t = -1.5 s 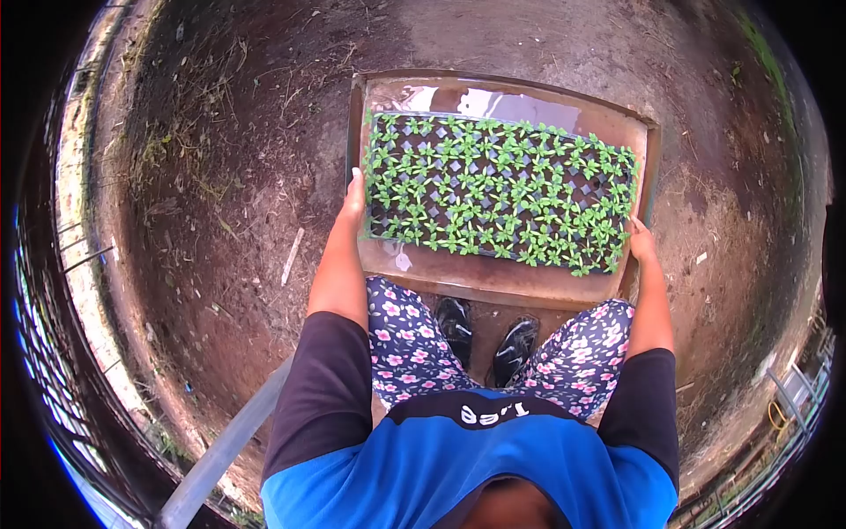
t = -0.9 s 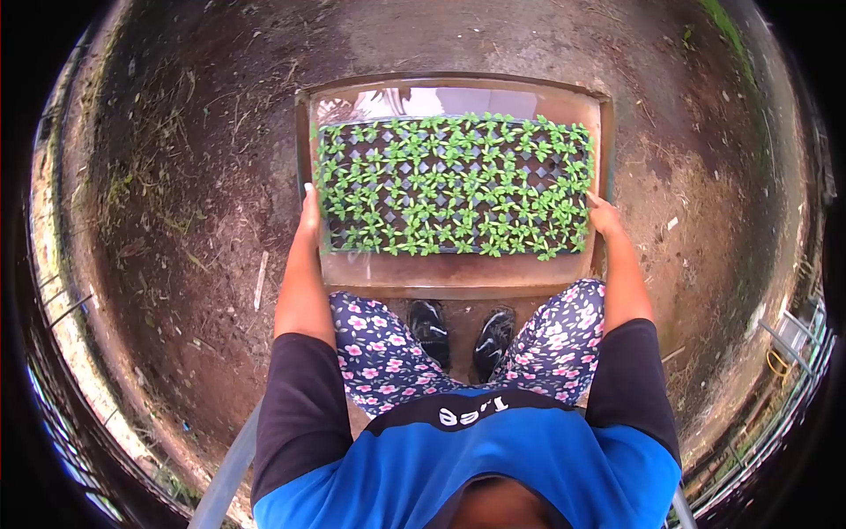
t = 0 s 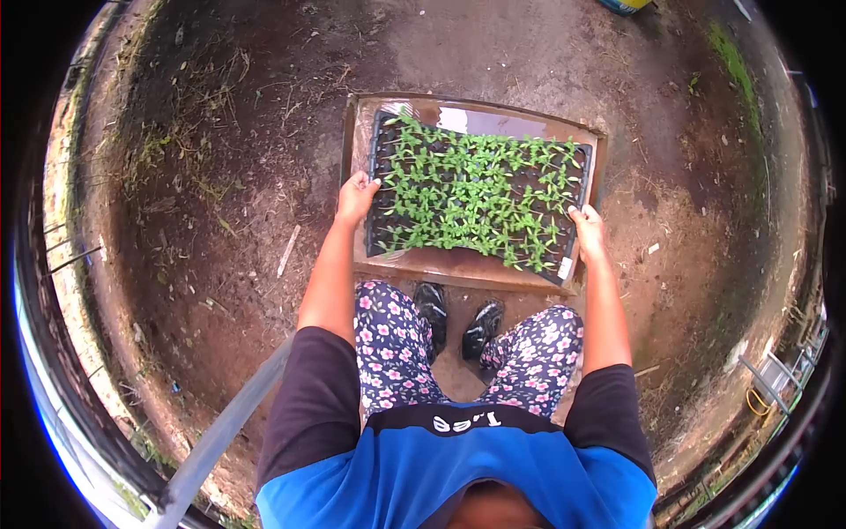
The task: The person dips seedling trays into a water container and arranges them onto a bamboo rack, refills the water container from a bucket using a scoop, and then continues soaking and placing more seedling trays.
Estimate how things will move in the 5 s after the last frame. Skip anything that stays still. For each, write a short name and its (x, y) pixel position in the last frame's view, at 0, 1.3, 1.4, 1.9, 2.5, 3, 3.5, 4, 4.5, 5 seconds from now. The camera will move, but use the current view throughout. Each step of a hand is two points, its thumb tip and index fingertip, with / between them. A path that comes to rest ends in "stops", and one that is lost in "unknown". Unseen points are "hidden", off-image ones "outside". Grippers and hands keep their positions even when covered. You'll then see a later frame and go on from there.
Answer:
black seedling tray: (476, 196) hidden hidden hidden hidden hidden hidden (69, 343) (65, 357) (55, 361)

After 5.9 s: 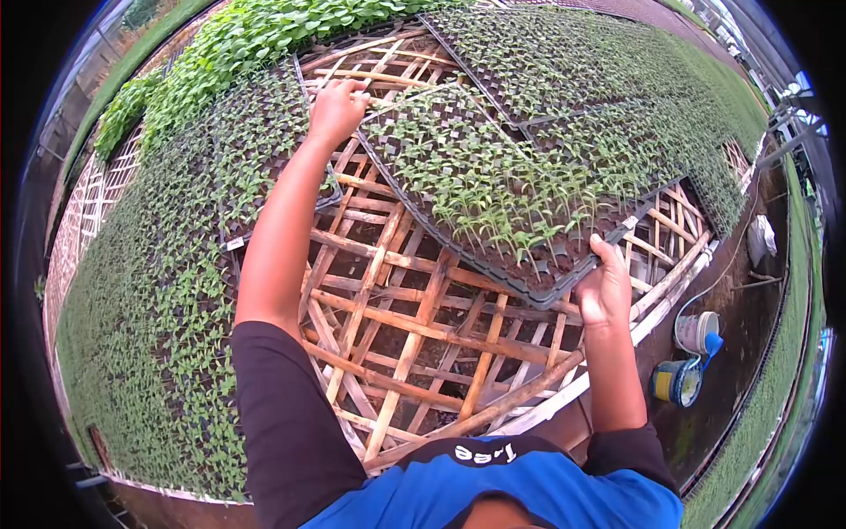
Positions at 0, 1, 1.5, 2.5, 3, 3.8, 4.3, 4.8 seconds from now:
black seedling tray: (496, 192) (593, 349) (592, 494) (539, 421) (540, 414) stops
left hand: (364, 98)/(361, 89) (595, 245)/(585, 238) (586, 469)/(583, 469) (523, 389)/(518, 387) (521, 379)/(517, 376) (519, 373)/(518, 371) stops
right hand: (595, 240)/(598, 227) (674, 440)/(678, 437) outside (557, 458)/(556, 462) stops

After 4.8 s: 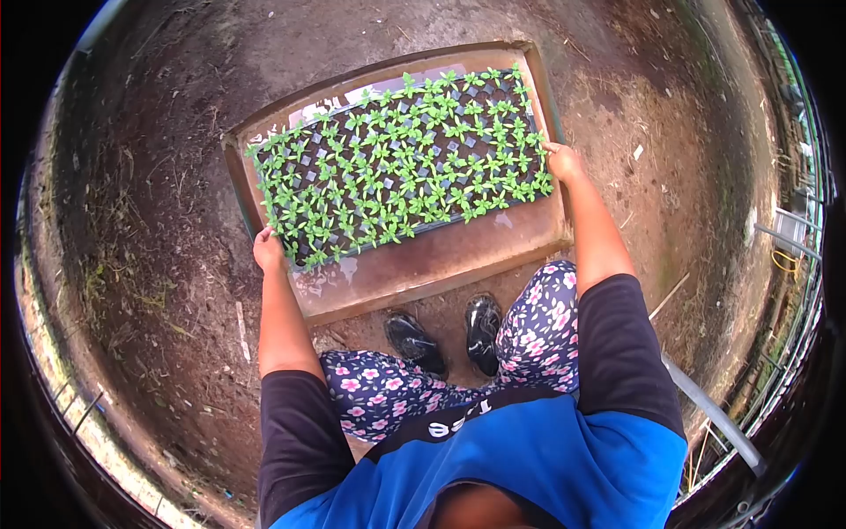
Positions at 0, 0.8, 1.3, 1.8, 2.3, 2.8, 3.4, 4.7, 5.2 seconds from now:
left hand: (273, 229)/(272, 227) (274, 232)/(274, 232) (276, 206)/(267, 219) unknown
right hand: (549, 153)/(544, 144) (546, 153)/(538, 144) (526, 127)/(529, 132) unknown

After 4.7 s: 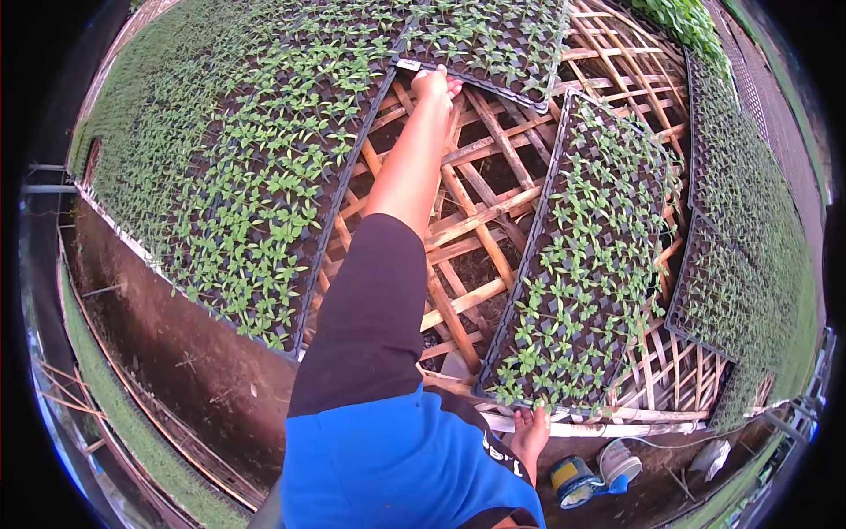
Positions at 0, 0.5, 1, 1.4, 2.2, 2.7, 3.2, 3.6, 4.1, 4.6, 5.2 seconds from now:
black seedling tray: (486, 37) (506, 18) stops
black seedling tray: (588, 258) (582, 276) (594, 280) (586, 308) (639, 97) (615, 78) (633, 87) stops
black seedling tray: (714, 284) (714, 284) (714, 284) (714, 284) (714, 284) (714, 284) (705, 294) (726, 314) (684, 392) (625, 452) (621, 463)
left hand: (441, 66)/(442, 70) (523, 274)/(524, 259) (550, 268)/(534, 273) (539, 268)/(523, 275) (603, 48)/(593, 48) (575, 39)/(569, 34) (655, 185)/(668, 175) (586, 293)/(595, 282) (710, 408)/(718, 404) (715, 307)/(715, 302) (702, 392)/(706, 384)
right hand: (543, 405)/(540, 404) (592, 425)/(586, 428) (646, 312)/(646, 313) (645, 333)/(647, 343) (685, 89)/(690, 98) (669, 111)/(669, 111) (678, 269)/(675, 260) (709, 316)/(697, 317) (651, 454)/(645, 452) outside outside

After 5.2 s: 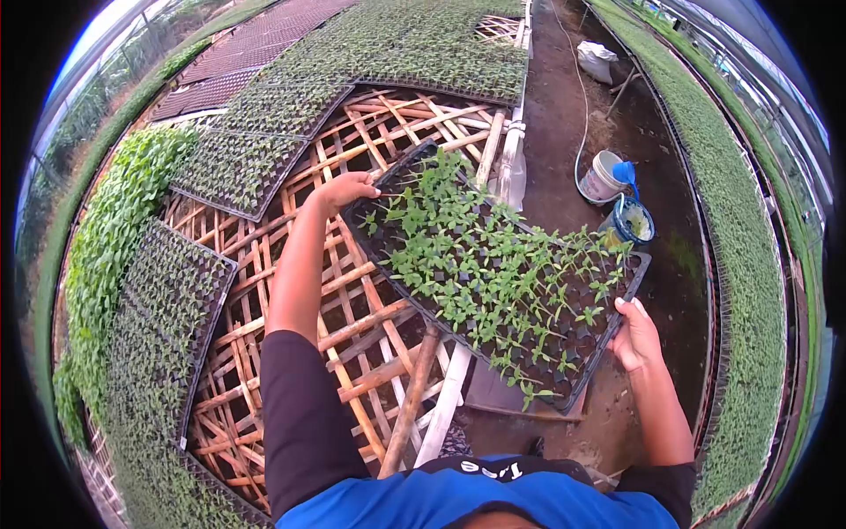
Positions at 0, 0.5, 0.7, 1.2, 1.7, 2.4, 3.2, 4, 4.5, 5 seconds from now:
black seedling tray: (489, 278) (634, 368) (627, 401) (565, 398) (543, 372) (535, 374) stops
left hand: (382, 194)/(371, 193) (574, 377)/(563, 375) (574, 414)/(570, 412) (526, 401)/(523, 402) (497, 374)/(494, 375) (542, 419)/(537, 417) (520, 469)/(513, 464) (533, 442)/(526, 436) (509, 430)/(502, 424) (524, 437)/(517, 431)
right hand: (620, 302)/(616, 291) (687, 361)/(690, 366) (671, 391)/(676, 395) (602, 397)/(605, 400) (587, 374)/(589, 379) (569, 425)/(567, 424) (658, 432)/(658, 429) (657, 451)/(659, 442) (643, 482)/(647, 476) (654, 452)/(656, 443)

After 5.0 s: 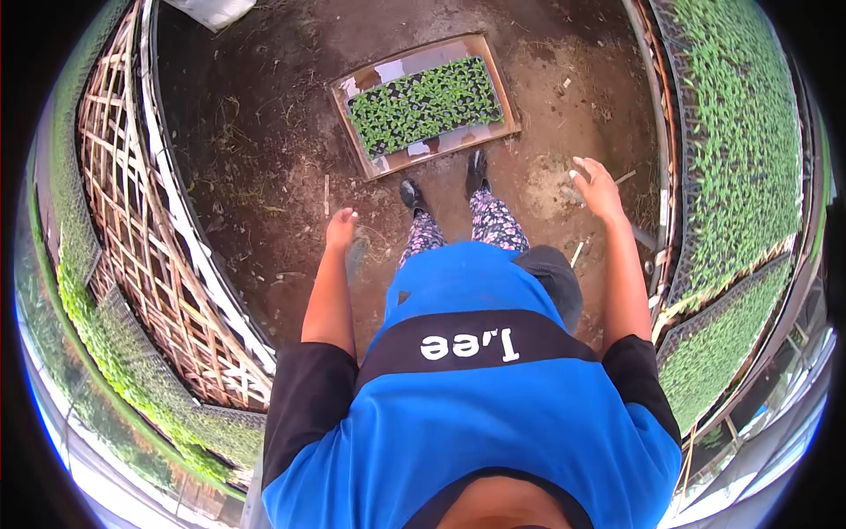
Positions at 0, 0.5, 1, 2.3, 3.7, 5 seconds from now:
black seedling tray: (424, 107) (424, 107) (418, 109) (387, 92) (167, 354) (125, 370)
left hand: (355, 215)/(350, 210) (356, 156)/(354, 160) (354, 129)/(357, 132) (294, 161)/(291, 160) (224, 402)/(228, 404) (120, 340)/(113, 342)
right hand: (574, 176)/(579, 160) (507, 102)/(509, 101) (498, 92)/(497, 90) outside (123, 264)/(124, 262) (476, 99)/(477, 101)

